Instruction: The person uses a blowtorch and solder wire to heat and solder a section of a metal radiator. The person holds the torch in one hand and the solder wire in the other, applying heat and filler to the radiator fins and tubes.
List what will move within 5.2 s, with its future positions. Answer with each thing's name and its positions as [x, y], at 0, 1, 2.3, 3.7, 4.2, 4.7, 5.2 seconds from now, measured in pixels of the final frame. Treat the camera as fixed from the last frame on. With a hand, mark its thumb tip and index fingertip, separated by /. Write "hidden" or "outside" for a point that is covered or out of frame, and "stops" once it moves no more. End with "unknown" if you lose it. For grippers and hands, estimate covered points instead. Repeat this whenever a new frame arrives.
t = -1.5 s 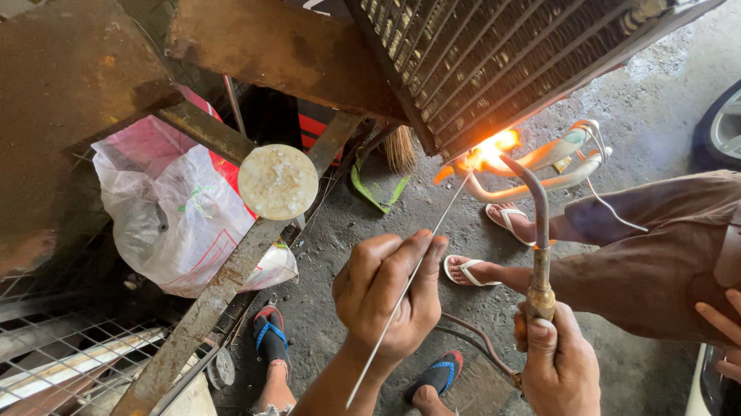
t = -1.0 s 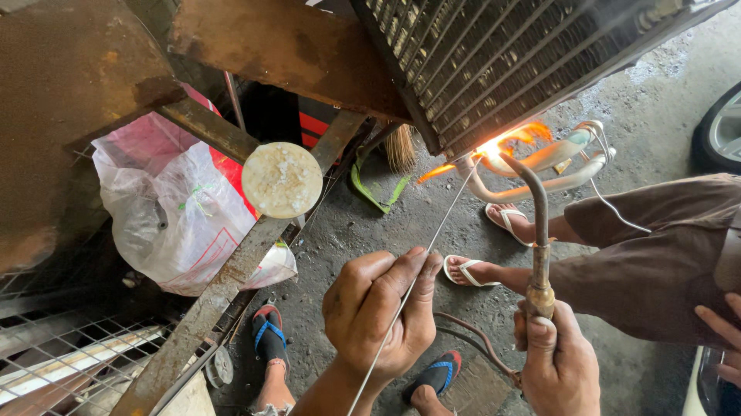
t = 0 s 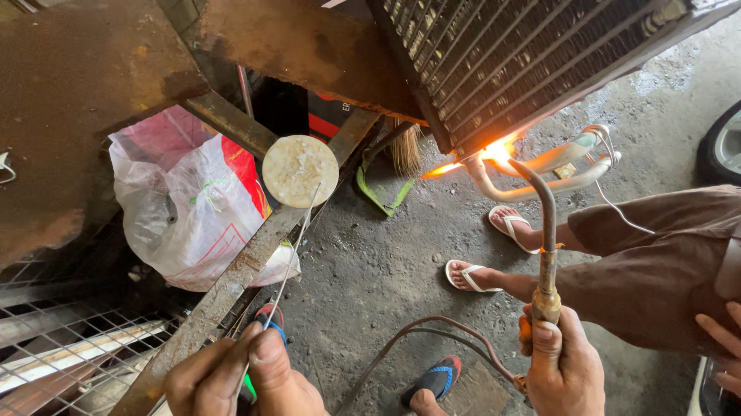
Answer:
brass blowtorch with curved nozzle: [546, 281] [546, 281] [547, 279] [571, 286] [549, 283] stops
thin silver solder wire: [276, 303] [268, 294] [426, 282] [432, 277] [431, 288] [434, 286] [437, 282]
left hand: [264, 339]/[253, 338] [268, 332]/[246, 333] [461, 241]/[443, 233] [465, 240]/[444, 232] stops
right hand: [543, 317]/[529, 313] [542, 316]/[528, 313] [543, 315]/[531, 311] [560, 326]/[538, 320] [545, 320]/[527, 317] stops

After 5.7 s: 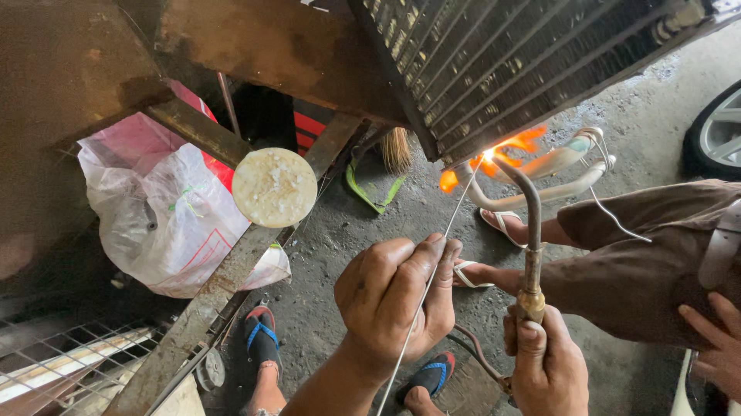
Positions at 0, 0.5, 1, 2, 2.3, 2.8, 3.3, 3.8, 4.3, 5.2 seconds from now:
brass blowtorch with curved nozzle: [531, 278] [533, 279] [530, 278] [534, 279] [535, 279] [536, 280] [540, 281] [524, 302] [506, 308] [496, 298]
thin silver solder wire: [427, 287] [430, 290] [407, 312] [316, 330] [306, 322] [299, 357] [254, 350] [99, 312] [95, 339] [371, 248]
green lighter: hidden hidden hidden hidden hidden hidden outside [153, 382] [162, 398] [341, 286]
left hand: [459, 245]/[438, 240] [458, 256]/[439, 247] [422, 304]/[401, 296] [326, 319]/[321, 311] [315, 316]/[309, 313] [311, 348]/[303, 343] [189, 404]/[165, 407] [122, 291]/[109, 284] [108, 338]/[107, 328] [379, 253]/[368, 243]
right hand: [527, 318]/[512, 315] [528, 318]/[512, 315] [526, 317]/[512, 314] [527, 319]/[515, 312] [529, 316]/[517, 312] [530, 322]/[518, 310] [535, 322]/[521, 311] [519, 343]/[509, 333] [508, 354]/[499, 344] [505, 343]/[497, 337]

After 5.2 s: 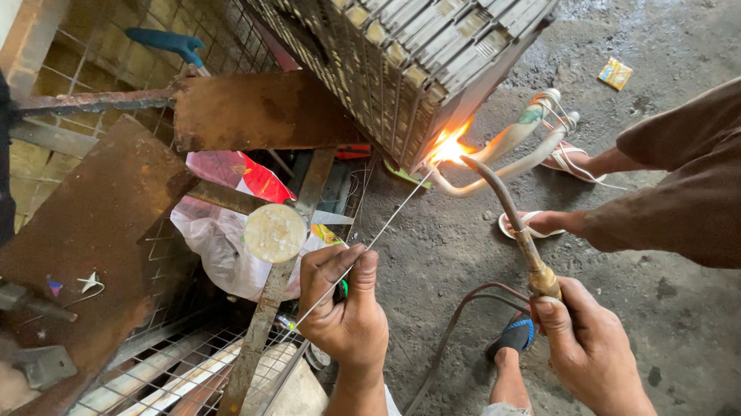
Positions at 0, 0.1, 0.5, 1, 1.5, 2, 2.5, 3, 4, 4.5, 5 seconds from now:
brass blowtorch with curved nozzle: [530, 254] [528, 253] [532, 255] [515, 267] [514, 266] [509, 262] stops
thin silver solder wire: [364, 251] [362, 252] [357, 276] [369, 272] [382, 267] [393, 254] [393, 256] [396, 256] [394, 259] [391, 263] [390, 263]
green lighter: [343, 289] [345, 285] [334, 322] [341, 329] hidden hidden hidden hidden hidden hidden hidden
left hand: [372, 253]/[358, 248] [375, 249]/[362, 245] [364, 283]/[346, 277] [371, 293]/[356, 285] [398, 265]/[383, 257] [400, 265]/[388, 255] [400, 265]/[388, 255] [410, 251]/[395, 247] [408, 249]/[395, 246] [400, 267]/[388, 260] [399, 269]/[386, 263]
right hand: [542, 299]/[538, 292] [541, 299]/[536, 288] [547, 299]/[536, 297] [540, 311]/[533, 308] [539, 307]/[527, 302] stops

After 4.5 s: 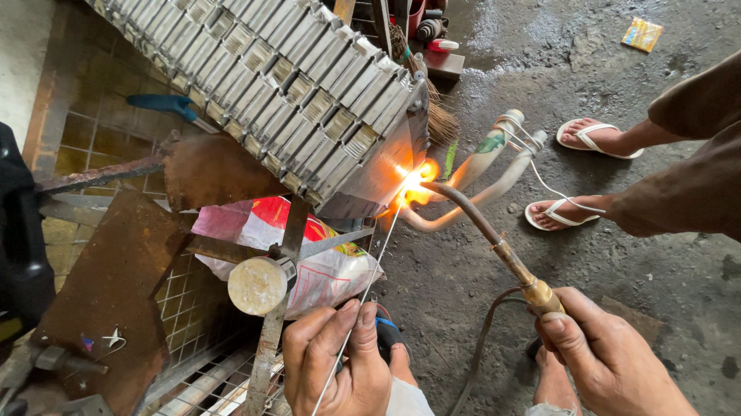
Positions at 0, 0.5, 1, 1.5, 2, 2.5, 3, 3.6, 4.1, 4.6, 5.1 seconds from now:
brass blowtorch with curved nozzle: [520, 270] [523, 270] [520, 270] [517, 272] [520, 269] [517, 271] [515, 268] [520, 264] [526, 265] [522, 271] [535, 268]
thin silver solder wire: [359, 307] [359, 306] [360, 302] [358, 304] [360, 302] [360, 304] [361, 301] [357, 306] [248, 349] [240, 355] [322, 335]
green lighter: hidden hidden hidden hidden hidden hidden hidden hidden [268, 408] [264, 392] [295, 390]
left hand: [372, 308]/[352, 307] [372, 310]/[352, 309] [370, 310]/[350, 309] [370, 308]/[351, 308] [371, 308]/[352, 311] [369, 310]/[351, 310] [371, 310]/[351, 309] [364, 317]/[346, 318] [254, 369]/[238, 380] [231, 364]/[234, 364] [302, 376]/[274, 375]
right hand: [548, 316]/[541, 313] [547, 317]/[544, 316] [546, 318]/[542, 316] [542, 319]/[539, 321] [544, 313]/[541, 320] [542, 318]/[539, 319] [541, 314]/[538, 320] [539, 311]/[541, 322] [543, 314]/[548, 326] [528, 317]/[522, 316] [539, 318]/[530, 304]

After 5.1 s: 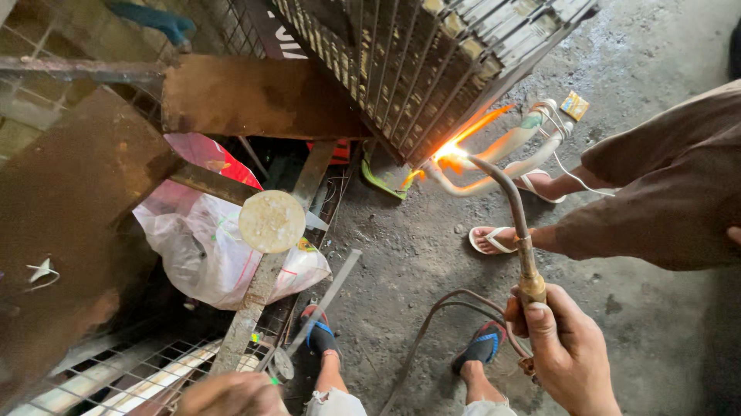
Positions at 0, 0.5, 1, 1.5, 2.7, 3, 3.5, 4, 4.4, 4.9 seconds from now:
brass blowtorch with curved nozzle: [528, 262] [571, 258] [588, 250] [600, 250] [604, 247] [607, 246] [602, 245] stops
thin silver solder wire: [315, 315] [386, 234] [386, 236] [410, 217] [407, 228] [407, 234] [412, 232] [409, 226] stops
green lighter: [273, 379] [398, 275] [416, 256] [434, 249] [431, 248] [433, 248] [436, 249] [439, 244] [442, 244] [436, 247]
left hand: [283, 364]/[249, 359] [380, 242]/[383, 243] [399, 223]/[405, 226] [413, 213]/[420, 216] [420, 217]/[421, 218] [425, 219]/[422, 219] [427, 220]/[423, 220] [425, 211]/[426, 211] [426, 208]/[430, 209] [420, 216]/[423, 216]
right hand: [532, 305]/[517, 297] [566, 301]/[558, 285] [576, 296]/[573, 279] [588, 296]/[588, 277] [593, 296]/[594, 274] [599, 294]/[599, 272] [591, 293]/[594, 272] [589, 294]/[589, 273] [593, 291]/[591, 272] [595, 289]/[588, 272]

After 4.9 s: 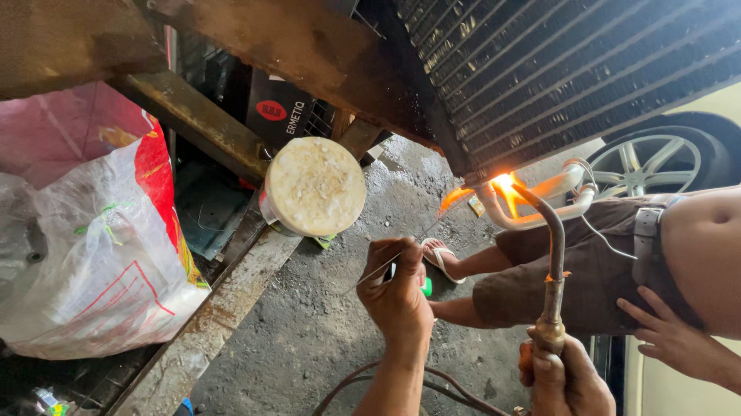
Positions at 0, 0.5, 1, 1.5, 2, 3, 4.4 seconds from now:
brass blowtorch with curved nozzle: [551, 307] [546, 305] [547, 307] [544, 306] [540, 305] [543, 303] [522, 306]
thin silver solder wire: [396, 257] [342, 308] [339, 316] [360, 346] [350, 354] [351, 346] [119, 269]
green lighter: [425, 285] [380, 322] [377, 326] [363, 352] [347, 362] [337, 368] hidden
left hand: [415, 247]/[414, 249] [365, 289]/[363, 286] [361, 299]/[360, 294] [345, 358]/[344, 350] [330, 365]/[309, 370] [317, 376]/[302, 374] [167, 244]/[161, 246]
right hand: [549, 349]/[537, 333] [539, 350]/[531, 332] [540, 349]/[533, 335] [537, 344]/[529, 329] [531, 345]/[525, 329] [538, 346]/[528, 329] [511, 342]/[498, 337]

